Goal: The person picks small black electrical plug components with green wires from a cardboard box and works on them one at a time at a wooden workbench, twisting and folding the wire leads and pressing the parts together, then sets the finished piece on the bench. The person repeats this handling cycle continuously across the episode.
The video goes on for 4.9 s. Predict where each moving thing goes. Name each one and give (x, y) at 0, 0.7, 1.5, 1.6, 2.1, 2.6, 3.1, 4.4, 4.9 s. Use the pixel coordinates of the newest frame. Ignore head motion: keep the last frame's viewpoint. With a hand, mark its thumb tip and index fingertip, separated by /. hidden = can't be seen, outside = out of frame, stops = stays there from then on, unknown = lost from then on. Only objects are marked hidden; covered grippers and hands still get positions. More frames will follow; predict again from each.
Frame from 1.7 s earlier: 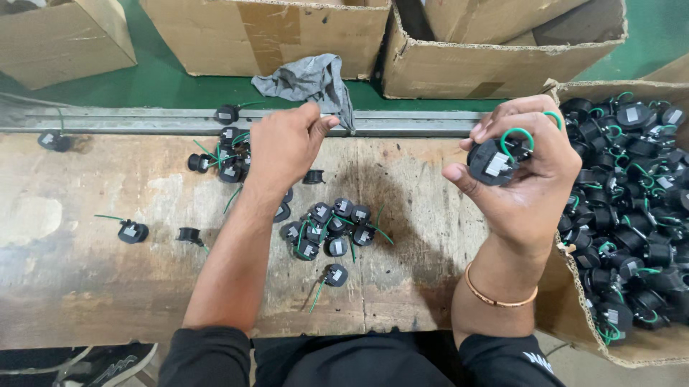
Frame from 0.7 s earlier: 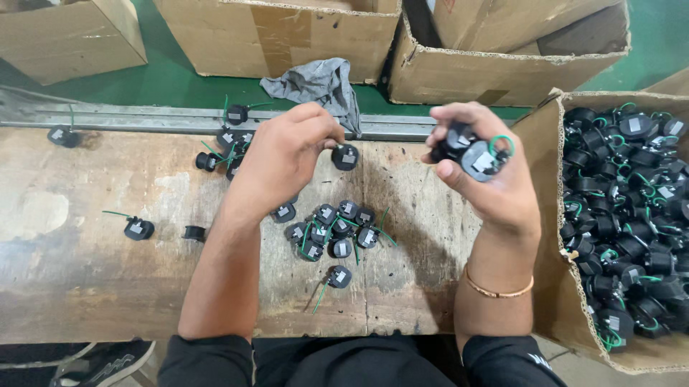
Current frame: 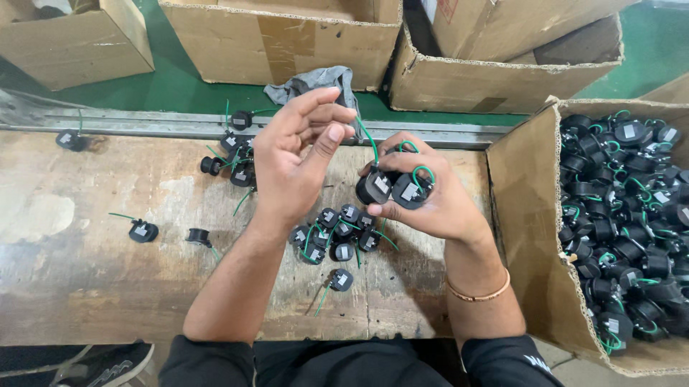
bunch of black plug components with green wires: (408, 185) (409, 188) (428, 179) (452, 174) (480, 147) (394, 163) (433, 155) (490, 157) (503, 157)
black plug component with green wire: (375, 187) (378, 183) (398, 171) (419, 168) hidden hidden hidden hidden hidden
black plug component with green wire: hidden hidden hidden hidden hidden (362, 185) (399, 181) (454, 156) (476, 152)
left hand: (343, 131)/(339, 99) (353, 172)/(350, 165) (322, 141)/(305, 117) (294, 151)/(275, 117) (296, 155)/(294, 149) (360, 165)/(356, 149) (374, 180)/(384, 158) (328, 181)/(332, 168) (275, 152)/(259, 113)
right hand: (369, 219)/(373, 176) (371, 207)/(375, 165) (387, 193)/(398, 155) (401, 192)/(416, 147) (477, 171)/(475, 132) (388, 178)/(373, 144) (428, 177)/(416, 137) (478, 172)/(491, 140) (504, 168)/(513, 138)

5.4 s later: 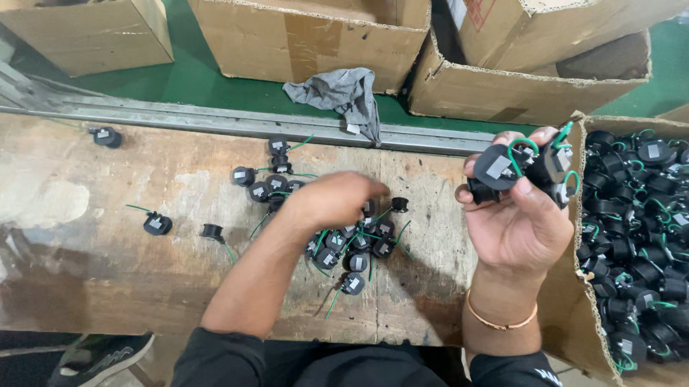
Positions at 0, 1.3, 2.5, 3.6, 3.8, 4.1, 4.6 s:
bunch of black plug components with green wires: (522, 170) (391, 177) (398, 167) hidden hidden hidden hidden
black plug component with green wire: hidden (358, 200) (369, 180) hidden hidden hidden hidden
left hand: (356, 209)/(382, 192) (365, 156)/(371, 147) (373, 154)/(360, 149) (343, 205)/(355, 182) (335, 210)/(339, 190) (332, 194)/(338, 187) (385, 178)/(382, 163)
right hand: (523, 186)/(534, 158) (386, 197)/(378, 149) (389, 177)/(389, 134) outside outside (675, 188)/outside (374, 234)/(379, 144)

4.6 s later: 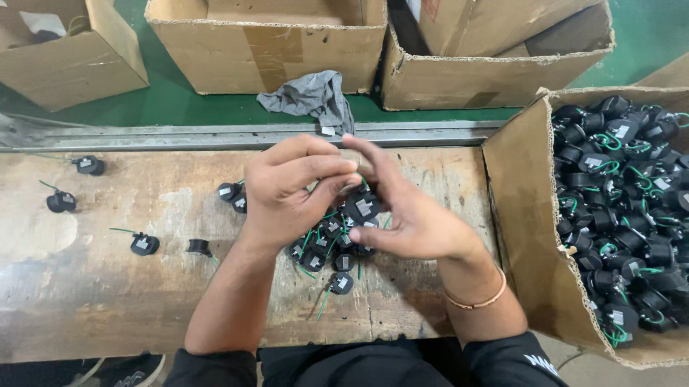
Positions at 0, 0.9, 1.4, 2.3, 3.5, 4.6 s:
black plug component with green wire: (362, 206) (384, 191) (430, 166) (397, 180) (440, 154) (395, 183)
black plug component with green wire: hidden (320, 172) (323, 172) (374, 186) (440, 146) hidden
black plug component with green wire: hidden hidden hidden hidden (335, 150) (370, 199)
left hand: (356, 176)/(349, 160) (358, 184)/(338, 171) (322, 189)/(315, 182) (380, 182)/(361, 168) (354, 165)/(353, 144) (382, 192)/(351, 175)
right hand: (354, 231)/(348, 142) (369, 204)/(368, 176) (397, 173)/(401, 143) (365, 202)/(374, 174) (399, 164)/(414, 113) (359, 206)/(364, 177)

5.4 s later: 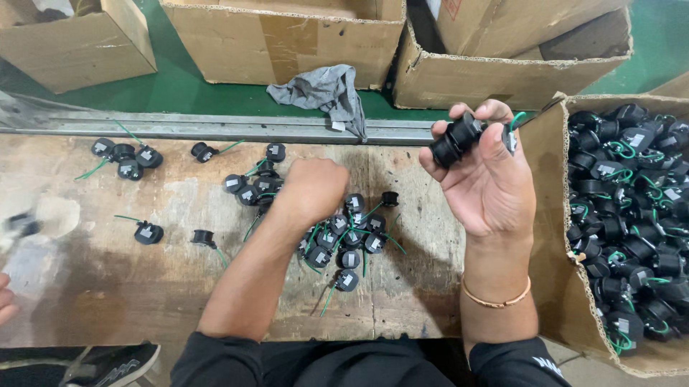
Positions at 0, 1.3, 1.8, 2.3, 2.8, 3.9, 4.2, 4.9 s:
black plug component with green wire: (463, 140) (399, 205) (519, 144) outside hidden hidden hidden hidden
black plug component with green wire: (504, 140) (398, 210) hidden hidden hidden hidden hidden hidden
black plug component with green wire: hidden (370, 193) (559, 131) hidden hidden hidden hidden hidden
black plug component with green wire: hidden hidden hidden hidden (328, 194) (381, 195) (393, 215) (436, 219)
cluster of black plug components with green wires: (126, 157) (126, 157) (126, 157) (126, 157) (126, 157) (126, 157) (126, 157) (145, 156)
left hand: (333, 188)/(333, 186) (379, 178)/(352, 164) (316, 204)/(314, 168) (303, 209)/(308, 202) (318, 183)/(334, 178) (389, 202)/(369, 186) (403, 218)/(393, 193) (173, 153)/(140, 120)
right hand: (498, 131)/(485, 115) (355, 204)/(368, 167) (550, 157)/(545, 124) outside outside (381, 209)/(377, 181) (380, 216)/(390, 189) (406, 229)/(423, 198)

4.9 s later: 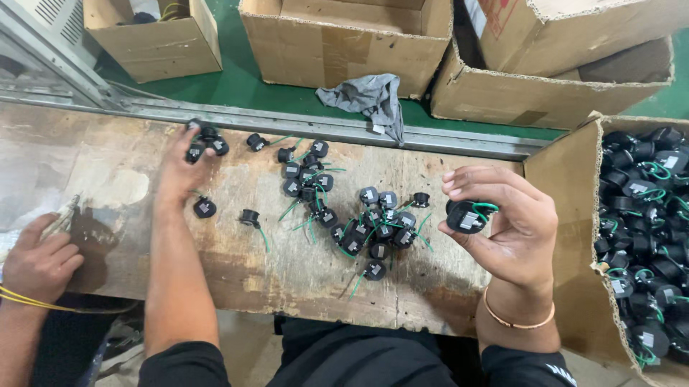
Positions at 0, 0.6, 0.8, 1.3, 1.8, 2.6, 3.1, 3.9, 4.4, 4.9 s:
black plug component with green wire: (466, 216) (492, 224) (516, 229) (497, 217) (436, 277) (445, 243) (452, 215) (501, 206) (529, 193) (475, 196)
black plug component with green wire: hidden hidden hidden hidden hidden (398, 206) (427, 222) (474, 210) (533, 187) hidden
cluster of black plug components with green wires: (205, 142) (363, 171) (360, 177) hidden hidden hidden hidden hidden hidden hidden
left hand: (228, 142)/(202, 111) (379, 178)/(370, 147) (344, 168)/(345, 152) (309, 255)/(330, 240) (307, 248)/(322, 234) (413, 231)/(398, 196) (406, 212)/(435, 201) (367, 203)/(375, 177) (353, 177)/(353, 171) (419, 192)/(421, 180)
right hand: (436, 223)/(456, 195) (456, 226)/(486, 198) (475, 231)/(513, 198) (474, 217)/(479, 190) (424, 287)/(406, 263) (393, 234)/(391, 173) (416, 237)/(423, 209) (445, 208)/(475, 188) (486, 189)/(496, 174) (387, 248)/(390, 194)

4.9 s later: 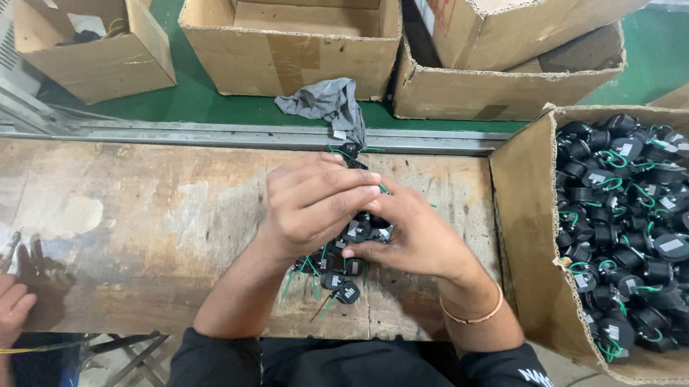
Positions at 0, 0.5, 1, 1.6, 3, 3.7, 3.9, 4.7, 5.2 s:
black plug component with green wire: (434, 199) (392, 204) (438, 189) (457, 181) (399, 207) (428, 187) (449, 182) (392, 176) (409, 182)
black plug component with green wire: (371, 213) (377, 206) (426, 206) (478, 199) (399, 212) (436, 197) (460, 191) (413, 182) (427, 192)
black plug component with green wire: hidden hidden hidden hidden (368, 198) (405, 178) (429, 171) (387, 166) (404, 172)
left hand: (373, 201)/(373, 189) (375, 218)/(365, 199) (331, 185)/(327, 153) (322, 181)/(326, 173) (365, 190)/(348, 176) (299, 213)/(294, 192) (297, 207)/(302, 194) (353, 175)/(343, 144) (365, 201)/(347, 187)
right hand: (349, 259)/(346, 204) (365, 236)/(367, 199) (408, 231)/(416, 188) (435, 203)/(433, 149) (362, 210)/(369, 177) (387, 192)/(410, 157) (403, 189)/(430, 160) (383, 191)/(373, 160) (393, 200)/(388, 165)

